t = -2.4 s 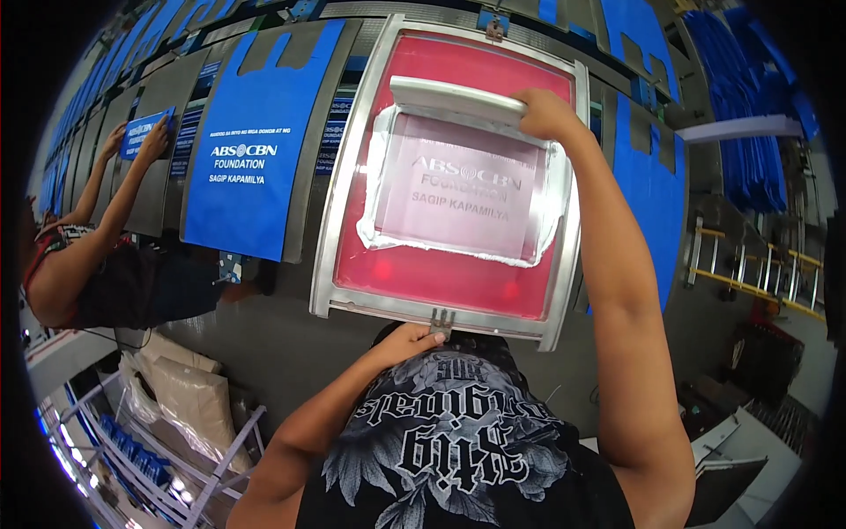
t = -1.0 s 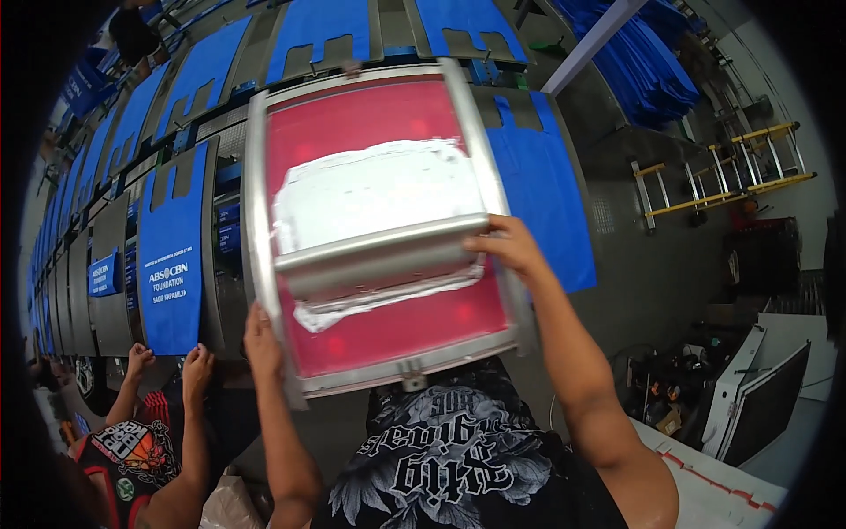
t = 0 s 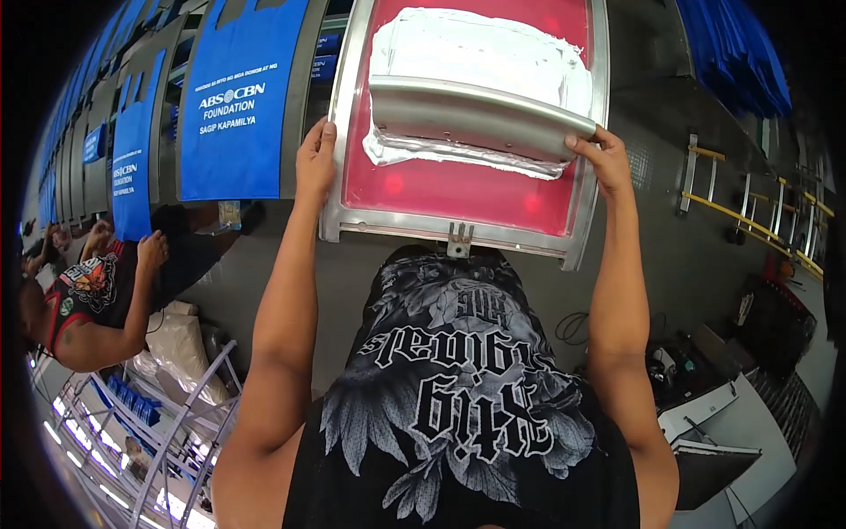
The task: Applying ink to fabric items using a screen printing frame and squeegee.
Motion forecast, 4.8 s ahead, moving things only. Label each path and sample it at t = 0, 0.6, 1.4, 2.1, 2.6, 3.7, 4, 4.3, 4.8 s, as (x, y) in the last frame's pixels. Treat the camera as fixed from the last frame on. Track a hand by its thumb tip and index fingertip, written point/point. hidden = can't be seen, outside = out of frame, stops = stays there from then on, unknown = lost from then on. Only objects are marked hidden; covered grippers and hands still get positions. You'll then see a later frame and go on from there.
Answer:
metal screen printing frame with red mesh: (469, 112) (475, 91) (475, 91) (475, 91) (475, 91) (469, 94) (467, 95) (470, 95) (471, 89)
metal-handled squeegee: (478, 114) (472, 165) (473, 189) (475, 116) (475, 160) outside (479, 11) (465, 17) (473, 189)
left hand: (333, 123)/(330, 118) (375, 151)/(361, 118) (388, 194)/(397, 168) (390, 128)/(396, 104) (386, 173)/(395, 149) (465, 258)/(465, 270) stops
right hand: (569, 142)/(570, 129) (569, 192)/(565, 169) (560, 212)/(550, 186) (565, 151)/(550, 120) (560, 190)/(548, 160) (581, 25)/(569, 7) (567, 37)/(557, 20) (538, 32)/(517, 14) (527, 213)/(508, 184)

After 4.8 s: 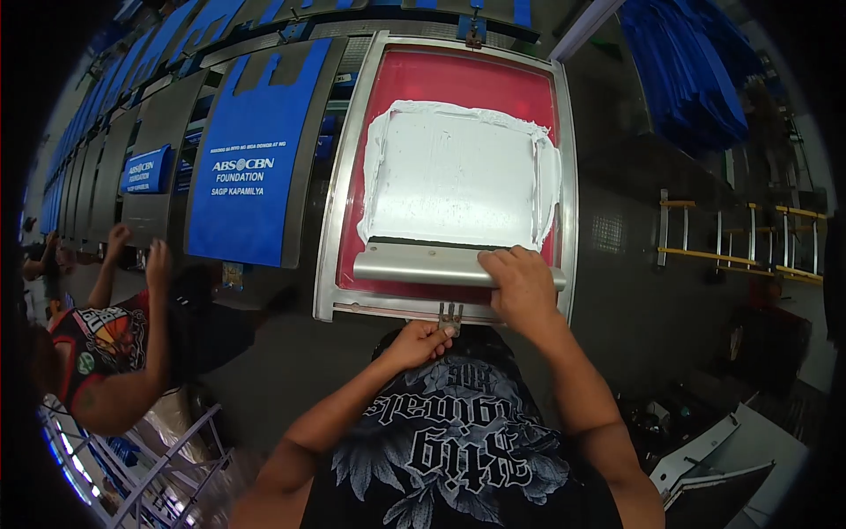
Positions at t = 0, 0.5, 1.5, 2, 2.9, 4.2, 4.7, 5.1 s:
metal screen printing frame with red mesh: (455, 175) (447, 186) (455, 214) (457, 179) (466, 170) (521, 198) (528, 208) (720, 292)
metal-handled squeegee: (456, 266) (588, 123) (597, 108) (542, 126) (491, 195) (505, 295) (513, 323) (698, 378)
left hand: (452, 328)/(447, 346) (455, 329)/(454, 351) (481, 314)/(485, 328) (457, 313)/(460, 327) (465, 318)/(463, 336) (456, 357)/(448, 352) (367, 274)/(375, 277) (684, 354)/(663, 326)
right hand: (504, 285)/(486, 260) (613, 171)/(609, 152) (618, 140)/(607, 137) (574, 153)/(566, 138) (539, 241)/(537, 218) (584, 310)/(585, 300) (620, 287)/(596, 295) (750, 370)/(736, 358)

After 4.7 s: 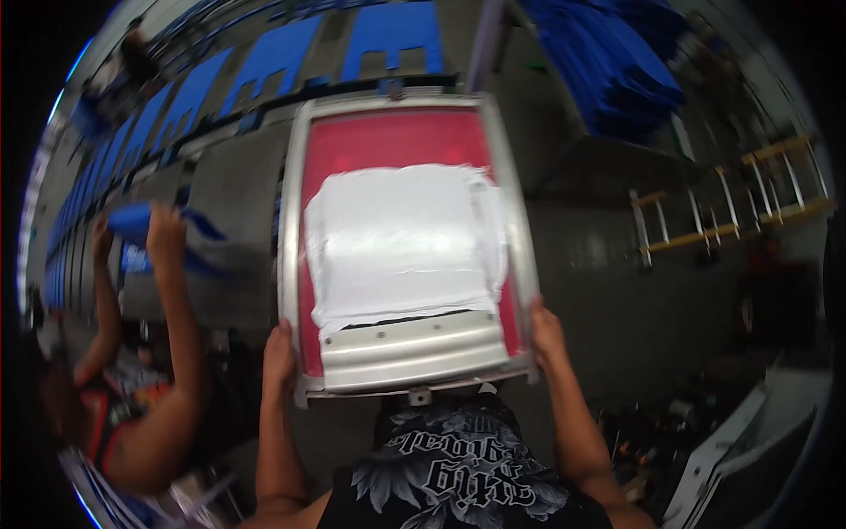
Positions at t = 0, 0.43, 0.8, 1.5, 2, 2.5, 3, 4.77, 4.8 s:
metal screen printing frame with red mesh: (403, 245) (659, 268) (727, 210) outside outside outside outside (355, 9) (355, 9)
metal-handled squeegee: (414, 349) (662, 369) (741, 305) outside outside outside outside outside outside
left hand: (284, 318)/(299, 323) (599, 348)/(576, 323) (712, 255)/(702, 219) outside outside outside outside outside outside
right hand: (536, 297)/(522, 312) (744, 341)/(726, 334) (784, 315)/(770, 300) (721, 8)/(705, 18) outside outside outside (306, 4)/(312, 8) (306, 4)/(312, 8)

